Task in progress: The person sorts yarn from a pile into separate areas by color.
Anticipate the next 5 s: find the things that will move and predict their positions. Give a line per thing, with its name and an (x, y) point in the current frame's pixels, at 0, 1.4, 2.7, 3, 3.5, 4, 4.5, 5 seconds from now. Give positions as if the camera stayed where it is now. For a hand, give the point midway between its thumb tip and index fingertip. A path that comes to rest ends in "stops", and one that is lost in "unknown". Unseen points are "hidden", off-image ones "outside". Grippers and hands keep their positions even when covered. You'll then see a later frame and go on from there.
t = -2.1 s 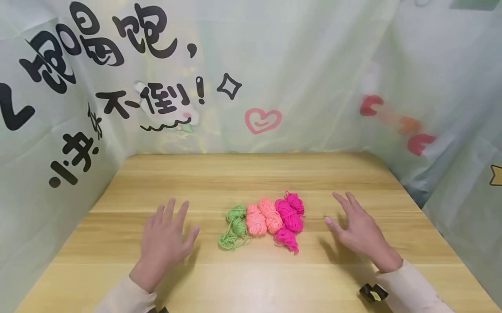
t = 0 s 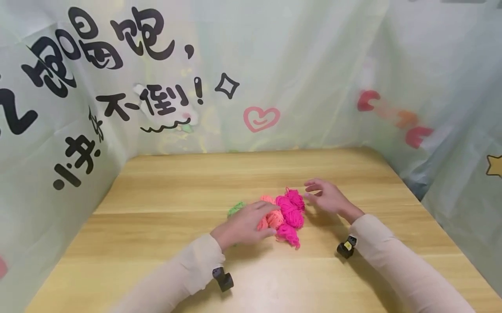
small magenta yarn ball: (296, 199) (295, 198) (296, 194) (298, 193) (301, 191) (306, 186) (311, 184) (316, 182)
large magenta yarn skein: (290, 212) (290, 212) (290, 212) (290, 212) (290, 212) (290, 212) (296, 220) (297, 220)
left hand: (283, 219) (302, 232) (300, 235) (301, 233) (302, 233) (303, 228) (300, 217) (300, 219)
right hand: (309, 190) (298, 194) (300, 191) (301, 189) (304, 186) (309, 183) (313, 181) (319, 180)

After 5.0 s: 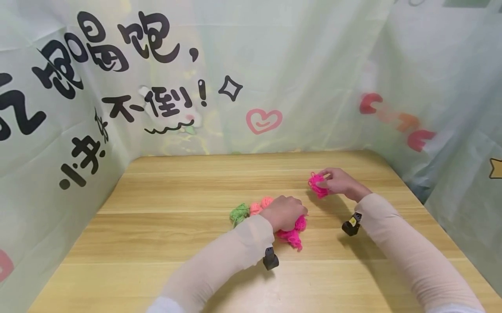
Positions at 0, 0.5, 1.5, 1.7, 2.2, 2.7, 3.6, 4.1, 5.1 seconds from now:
small magenta yarn ball: (318, 184) (322, 183) (328, 181) (330, 181) (334, 182) (337, 184) (338, 187) stops
large magenta yarn skein: (299, 222) (300, 221) (306, 215) (309, 213) (314, 206) (315, 199) (316, 192) (314, 195) (332, 192)
left hand: (303, 221) (302, 220) (307, 214) (310, 211) (316, 206) (322, 197) (318, 186) (318, 186) (331, 186)
right hand: (321, 182) (324, 181) (331, 178) (333, 178) (338, 180) (340, 181) (343, 184) stops

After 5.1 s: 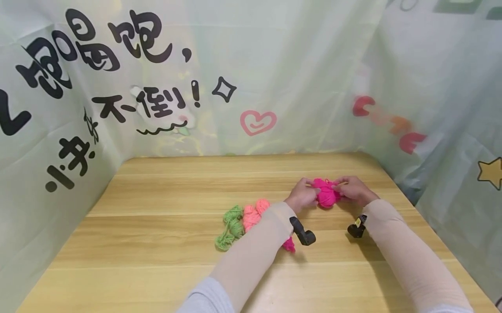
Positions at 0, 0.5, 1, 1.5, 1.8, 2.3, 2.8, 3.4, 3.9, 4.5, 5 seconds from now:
left hand: (324, 188) (327, 184) (328, 183) (321, 181) (312, 176) (285, 174) (262, 185) (244, 199) (237, 210) (238, 219) (238, 218)
right hand: (337, 187) (338, 187) (339, 188) (345, 183) (348, 175) (337, 169) (316, 181) (294, 207) (284, 226) (284, 236) (285, 237)

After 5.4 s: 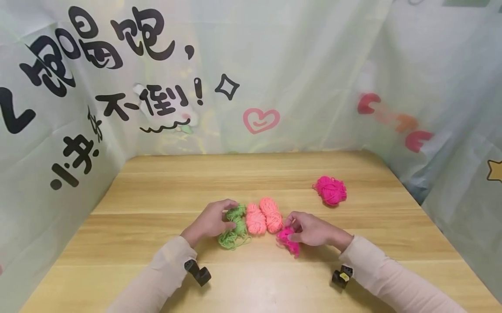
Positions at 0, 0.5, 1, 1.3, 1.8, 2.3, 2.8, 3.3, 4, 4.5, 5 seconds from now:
loose magenta yarn bundle: (289, 241) (293, 231) (294, 221) (296, 216) (299, 205) (302, 199) (306, 196) (311, 193) stops
right hand: (291, 235) (295, 224) (297, 215) (299, 209) (302, 199) (304, 195) (309, 190) (315, 188) (317, 191) (316, 195) (318, 190)

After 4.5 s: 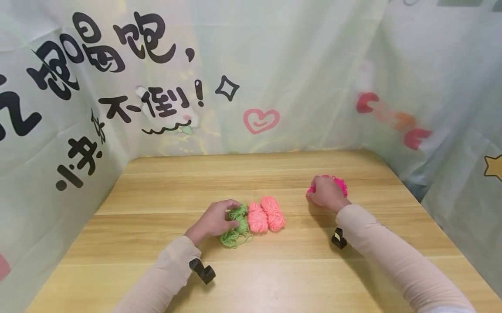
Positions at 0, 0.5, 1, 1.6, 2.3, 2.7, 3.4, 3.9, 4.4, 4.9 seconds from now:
coral yarn skein: (273, 214) (273, 214) (273, 214) (273, 214) (274, 219) (274, 225) (276, 223) (278, 218) (279, 213) (278, 208)
coral yarn skein: (258, 218) (258, 218) (258, 218) (258, 218) (258, 223) (257, 228) stops
right hand: (316, 194) (318, 189) (310, 182) (293, 190) (277, 211) (276, 219) (280, 216) (282, 211) (283, 205) (283, 201)

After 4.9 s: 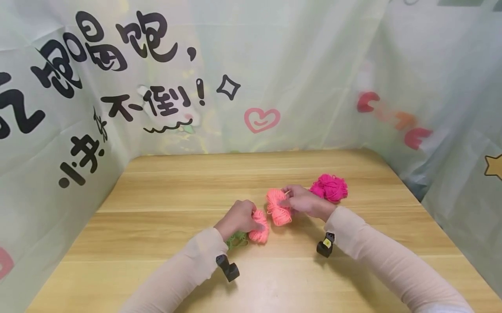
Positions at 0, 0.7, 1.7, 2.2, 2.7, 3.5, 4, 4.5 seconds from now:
coral yarn skein: (278, 207) (278, 201) (277, 192) (277, 189) stops
coral yarn skein: (260, 227) (260, 227) (261, 228) (261, 228) (262, 223) (261, 206) (260, 196) (259, 190)
left hand: (264, 224) (265, 222) (267, 221) (267, 226) (269, 218) (267, 200) (265, 190) (262, 183)
right hand: (284, 199) (284, 193) (283, 185) stops

